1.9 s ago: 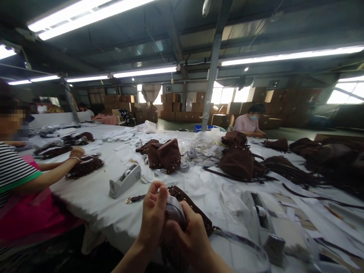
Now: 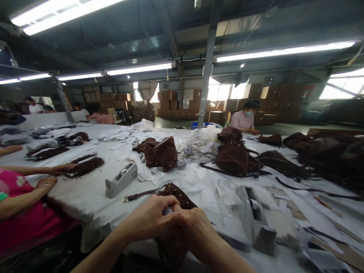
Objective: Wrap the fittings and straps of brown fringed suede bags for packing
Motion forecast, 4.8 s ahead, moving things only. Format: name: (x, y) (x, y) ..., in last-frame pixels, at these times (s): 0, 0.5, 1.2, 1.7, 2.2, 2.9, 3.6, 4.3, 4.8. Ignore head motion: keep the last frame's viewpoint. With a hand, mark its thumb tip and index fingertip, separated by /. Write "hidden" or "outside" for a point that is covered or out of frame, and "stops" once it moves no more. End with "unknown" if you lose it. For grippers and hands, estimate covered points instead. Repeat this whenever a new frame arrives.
tissue-wrapped long strap: (168, 212) (171, 210) (176, 202) (185, 201) (184, 200) (176, 197) (174, 199) (188, 195) (191, 201)
left hand: (183, 217)/(180, 213) (185, 215)/(185, 197) (189, 205)/(187, 202) (184, 185)/(187, 184) (177, 178)/(177, 183) (175, 176)/(174, 179) (178, 182)/(176, 186) (178, 175)/(178, 178) (195, 184)/(193, 187)
right hand: (171, 221)/(171, 215) (174, 216)/(178, 213) (180, 215)/(181, 214) (183, 208)/(182, 209) (185, 200)/(184, 201) (205, 211)/(207, 219) (219, 201)/(215, 200) (192, 193)/(188, 195) (188, 206)/(192, 200)

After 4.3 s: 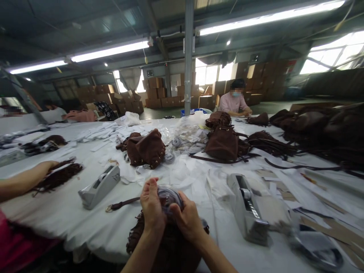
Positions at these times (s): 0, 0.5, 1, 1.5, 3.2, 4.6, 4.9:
tissue-wrapped long strap: (169, 202) (174, 207) (174, 203) (177, 202) (179, 221) hidden hidden
cardboard strip: hidden hidden hidden hidden hidden (299, 206) (323, 197)
left hand: (154, 179)/(157, 181) (176, 188)/(177, 189) (164, 182)/(165, 198) (172, 183)/(168, 185) (174, 209)/(176, 225) unknown
right hand: (173, 200)/(171, 200) (171, 213)/(177, 204) (183, 207)/(177, 206) (183, 196)/(180, 201) (181, 217)/(187, 211) (309, 213)/(303, 216) (323, 210)/(320, 216)

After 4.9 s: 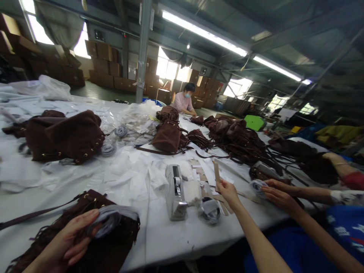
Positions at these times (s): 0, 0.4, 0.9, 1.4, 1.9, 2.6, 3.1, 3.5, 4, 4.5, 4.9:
tissue-wrapped long strap: hidden (102, 211) (106, 208) (106, 214) (103, 218) (102, 218) (101, 218) (98, 223) (94, 228) (89, 233) (91, 229)
cardboard strip: (217, 173) (183, 186) (110, 223) (103, 226) (95, 225) (89, 209) (86, 207) (83, 208) (96, 213) (91, 213) (91, 210)
right hand: (215, 181)/(213, 185) (181, 194)/(181, 193) (110, 224)/(110, 229) (98, 230)/(97, 227) (95, 228)/(97, 235) (98, 224)/(100, 233) (94, 227)/(99, 223) (102, 234)/(108, 222) (102, 220)/(100, 217) (104, 227)/(92, 221) (104, 224)/(97, 212)

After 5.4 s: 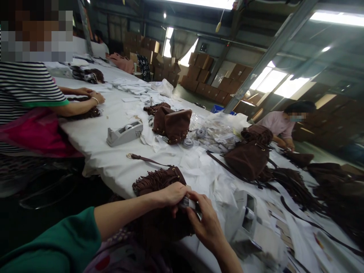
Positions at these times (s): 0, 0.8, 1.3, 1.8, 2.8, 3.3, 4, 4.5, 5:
tissue-wrapped long strap: (187, 203) (185, 197) (183, 202) (185, 214) (234, 222) (231, 224) (212, 227) (214, 231) (204, 226)
cardboard strip: (191, 202) (192, 194) (189, 201) (193, 206) (191, 208) (190, 210) (197, 219) (198, 219) (195, 216)
piece of clear tape: hidden hidden hidden hidden (264, 251) (251, 269) (198, 222) hidden hidden
left hand: (191, 191)/(192, 203) (193, 209)/(194, 209) (197, 208)/(193, 209) (194, 204)/(193, 206) (191, 210)/(189, 210) (192, 210)/(191, 209) (199, 226)/(196, 220) (202, 212)/(195, 218) (198, 207)/(191, 214)
right hand: (190, 208)/(189, 193) (192, 207)/(188, 200) (197, 203)/(192, 202) (200, 213)/(192, 204) (264, 252)/(262, 251) (252, 265)/(246, 268) (198, 223)/(195, 240) (196, 220)/(190, 236) (198, 222)/(201, 236)

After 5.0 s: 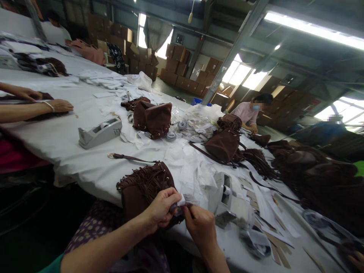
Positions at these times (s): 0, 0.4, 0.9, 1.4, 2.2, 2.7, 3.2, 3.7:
brown fringed suede bag: (148, 193) (148, 193) (158, 203) (158, 202) (165, 193) (162, 193) (161, 180) (158, 182)
tissue-wrapped long strap: (182, 204) (177, 212) (188, 175) (175, 171) (182, 162) stops
brown strap with gold buckle: (127, 158) (127, 158) (127, 158) (119, 159) (171, 192) (168, 176) (168, 152) (165, 161)
left hand: (182, 192)/(178, 199) (184, 196)/(182, 196) (144, 191)/(144, 188) (142, 161)/(143, 167) (166, 185)/(171, 183) (164, 174)/(161, 178) (164, 156)/(161, 158) (159, 163)/(159, 163)
right hand: (185, 205)/(188, 217) (185, 203)/(178, 191) (191, 173)/(194, 167) (175, 175)/(174, 165) (198, 166)/(197, 165) (207, 172)/(205, 173) (224, 173)/(221, 169) (194, 178)/(194, 178)

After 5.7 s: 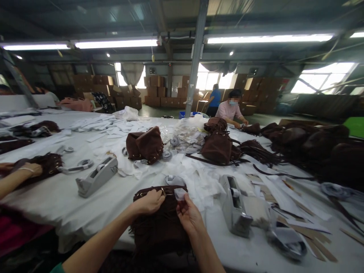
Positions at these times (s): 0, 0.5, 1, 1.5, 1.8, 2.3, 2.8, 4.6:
brown strap with gold buckle: (164, 193) (167, 193) (150, 170) (159, 185) (160, 191) (160, 194) (158, 188) (146, 180)
small white tissue piece: (180, 194) (181, 196) (182, 190) (178, 189) (172, 191) (164, 193) (161, 185) (146, 177)
left hand: (164, 196)/(164, 201) (170, 193)/(168, 198) (157, 160)/(159, 166) (165, 185)/(161, 192) (166, 192)/(162, 198) (162, 194)/(160, 198) (153, 196)/(157, 177) (144, 178)/(144, 181)
right hand: (184, 192)/(185, 195) (186, 195)/(186, 197) (188, 189)/(187, 190) (185, 187)/(183, 190) (179, 190)/(175, 191) (170, 190)/(166, 192) (164, 182)/(161, 185) unknown

